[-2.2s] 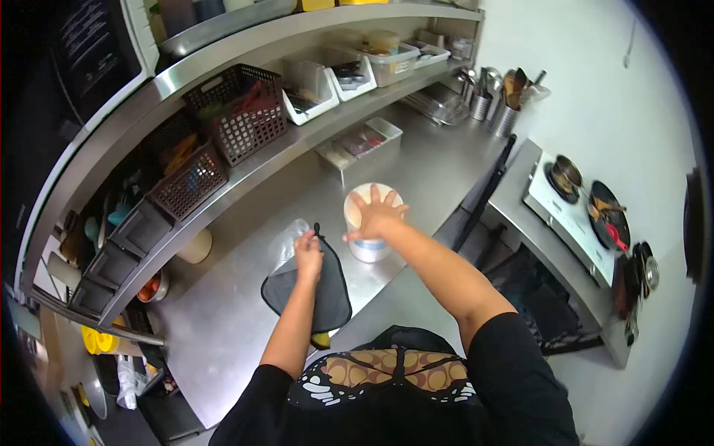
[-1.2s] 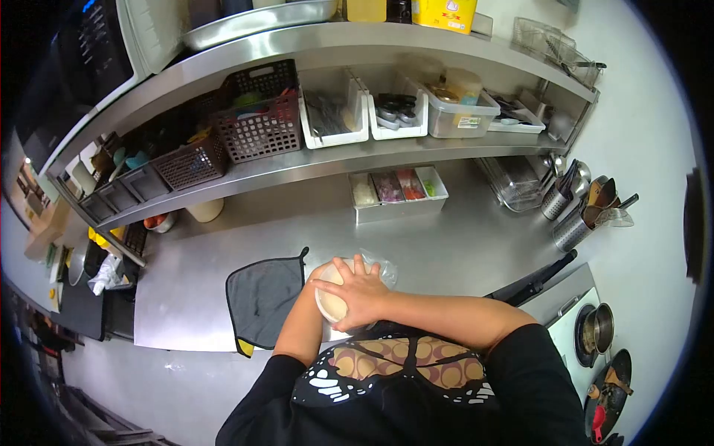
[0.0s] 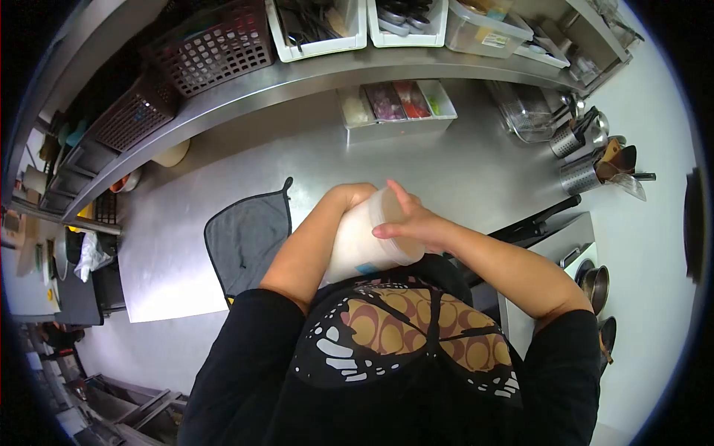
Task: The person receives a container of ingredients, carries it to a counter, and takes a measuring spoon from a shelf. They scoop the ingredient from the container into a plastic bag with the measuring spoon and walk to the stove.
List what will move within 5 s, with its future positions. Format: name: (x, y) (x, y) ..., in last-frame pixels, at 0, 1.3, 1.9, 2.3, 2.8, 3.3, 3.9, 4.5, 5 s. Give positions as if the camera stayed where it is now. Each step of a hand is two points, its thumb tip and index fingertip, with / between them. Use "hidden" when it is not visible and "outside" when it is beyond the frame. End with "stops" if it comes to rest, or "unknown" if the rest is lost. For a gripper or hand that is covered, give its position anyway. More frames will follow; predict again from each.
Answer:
tall plastic container of pale powder: (366, 239) (347, 236) (353, 230) (351, 239) (353, 242) (353, 230) (360, 228) (347, 233) (352, 230)
round translucent lid: (396, 223) (356, 218) (349, 221) (353, 235) (352, 237) (354, 225) (354, 225) (344, 228) (447, 150)
small clear plastic bag: hidden (406, 205) (361, 179) (309, 191) (296, 198) (293, 203) (270, 237) (264, 248) (269, 263)
left hand: (387, 205)/(385, 209) (374, 194)/(377, 203) (343, 183)/(350, 188) (315, 210)/(325, 206) (308, 222)/(320, 215) (309, 223)/(318, 216) (318, 245)/(306, 221) (307, 236)/(301, 226) (256, 272)/(256, 254)
right hand: (375, 235)/(389, 183) (343, 260)/(326, 208) (317, 307)/(300, 281) (312, 263)/(299, 222) (311, 253)/(298, 217) (332, 194)/(335, 191) (377, 195)/(382, 195) (360, 203)/(368, 191) (464, 151)/(470, 145)

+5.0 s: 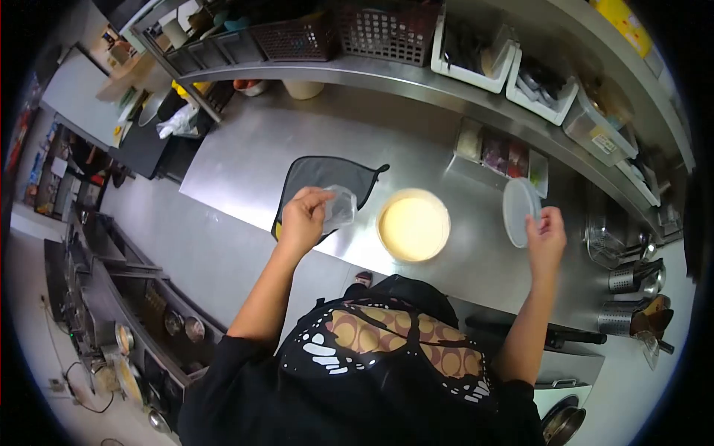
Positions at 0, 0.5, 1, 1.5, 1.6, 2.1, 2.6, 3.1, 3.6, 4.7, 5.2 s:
round translucent lid: (521, 212) (491, 234) stops
small clear plastic bag: (336, 207) (347, 210) (350, 176) (296, 152) (291, 146) (288, 128) (295, 130) (297, 133) (298, 134) (325, 182) (356, 220)
yellow measuring spoon: hidden hidden hidden hidden hidden hidden hidden hidden hidden (448, 169) (412, 222)
left hand: (321, 207)/(331, 194) (340, 220)/(341, 194) (321, 180)/(336, 167) (276, 150)/(286, 139) (273, 144)/(282, 134) (271, 129)/(279, 118) (278, 132)/(286, 122) (278, 133)/(285, 123) (281, 135)/(288, 125) (318, 173)/(321, 172) (380, 225)/(377, 213)
right hand: (533, 217)/(540, 216) (473, 212)/(477, 197) (374, 173)/(368, 160) (380, 6)/outside outside outside outside outside outside (494, 193)/(495, 191) (414, 267)/(421, 259)

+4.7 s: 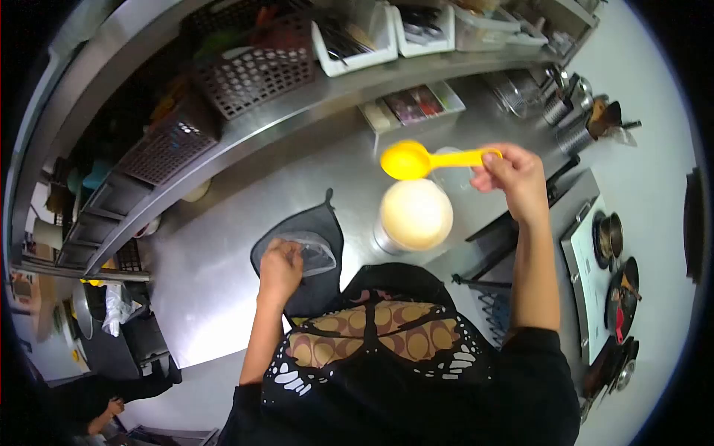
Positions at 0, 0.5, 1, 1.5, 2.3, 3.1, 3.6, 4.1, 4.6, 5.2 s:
small clear plastic bag: (310, 254) (372, 260) (379, 254) (380, 255) (356, 228) (372, 177) (355, 190) (332, 216) (332, 220) (329, 214)
yellow measuring spoon: (430, 159) (421, 222) (425, 210) (419, 233) (430, 223) (433, 192) (359, 188) (338, 205) (353, 207) (389, 200)
left hand: (297, 252)/(299, 248) (396, 246)/(381, 239) (393, 238)/(376, 234) (393, 239)/(377, 232) (342, 222)/(347, 211) (353, 188)/(369, 156) (349, 209)/(346, 167) (324, 226)/(313, 192) (324, 229)/(315, 194) (328, 234)/(308, 200)
right hand: (486, 153)/(478, 149) (453, 251)/(453, 241) (448, 240)/(449, 234) (439, 243)/(436, 241) (460, 229)/(453, 234) (469, 200)/(461, 207) (375, 205)/(378, 202) (370, 224)/(370, 219) (382, 211)/(380, 210) (424, 218)/(422, 211)

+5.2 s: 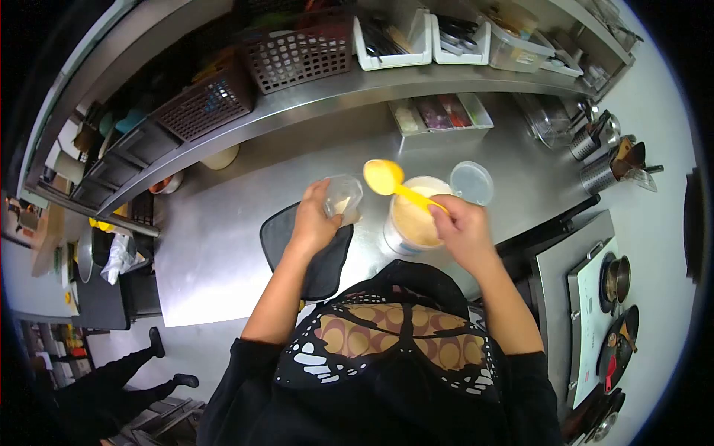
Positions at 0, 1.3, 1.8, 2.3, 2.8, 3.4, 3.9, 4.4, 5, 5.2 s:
small clear plastic bag: (344, 198) (346, 208) (347, 206) (344, 202) (343, 208) (325, 213) (331, 211) (335, 208) stops
yellow measuring spoon: (402, 190) (428, 232) (442, 221) (436, 203) (354, 200) (329, 207) (363, 200) (435, 206) (437, 214) (432, 219)
left hand: (339, 217)/(326, 181) (344, 228)/(332, 191) (336, 221)/(334, 191) (330, 216)/(329, 185) (328, 213)/(324, 179) (315, 226)/(309, 190) (311, 216)/(307, 183) (317, 217)/(314, 186) (324, 221)/(322, 191) (323, 220)/(322, 187)
right hand: (432, 213)/(432, 206) (455, 236)/(448, 239) (473, 235)/(467, 237) (474, 218)/(468, 222) (377, 203)/(375, 211) (353, 234)/(353, 230) (393, 206)/(390, 205) (449, 241)/(449, 237) (448, 250)/(449, 244) (442, 243)/(443, 243)

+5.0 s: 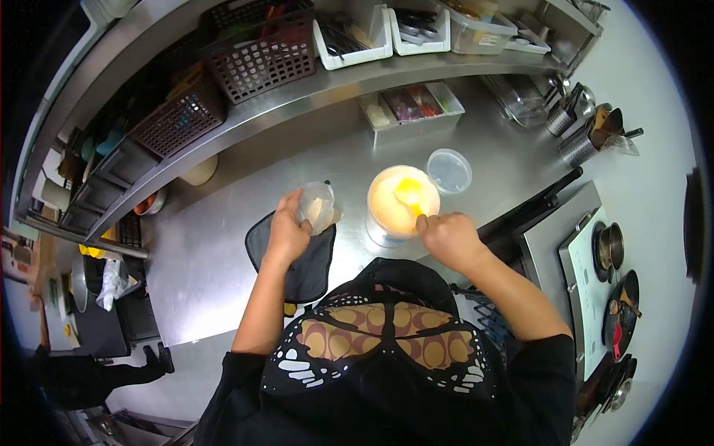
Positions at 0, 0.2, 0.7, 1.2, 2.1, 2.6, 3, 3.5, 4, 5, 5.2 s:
small clear plastic bag: (318, 207) (317, 207) hidden hidden (338, 190) (338, 199) (320, 203) (321, 204) (325, 203) (331, 204) (331, 204)
yellow measuring spoon: (413, 201) (409, 206) (405, 216) (413, 212) (420, 192) (352, 181) (322, 194) (323, 188) (359, 178) (400, 201) (406, 194)
right hand: (429, 234)/(429, 228) (422, 228)/(423, 229) (422, 214)/(416, 218) (446, 215)/(439, 217) (458, 200)/(451, 203) (373, 176)/(369, 182) (340, 216)/(343, 212) (345, 213)/(347, 211) (389, 179)/(386, 177) (434, 227)/(421, 215) (442, 214)/(427, 204)

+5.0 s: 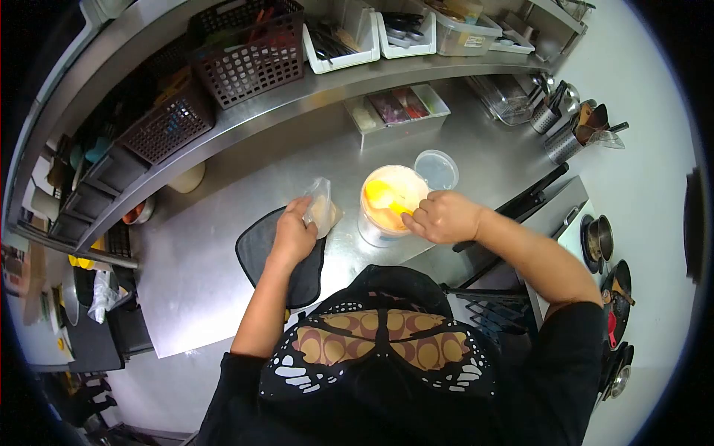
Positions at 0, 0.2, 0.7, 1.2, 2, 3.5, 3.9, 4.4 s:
yellow measuring spoon: (390, 202) (396, 195) (397, 192) (388, 201) (410, 199) (402, 210) (416, 202) (420, 193)
right hand: (426, 226)/(412, 214) (432, 213)/(418, 204) (419, 201)/(414, 189) (421, 198)/(401, 195) (434, 214)/(428, 206) (422, 207)/(421, 218) (442, 201)/(439, 213) (447, 192)/(443, 203)

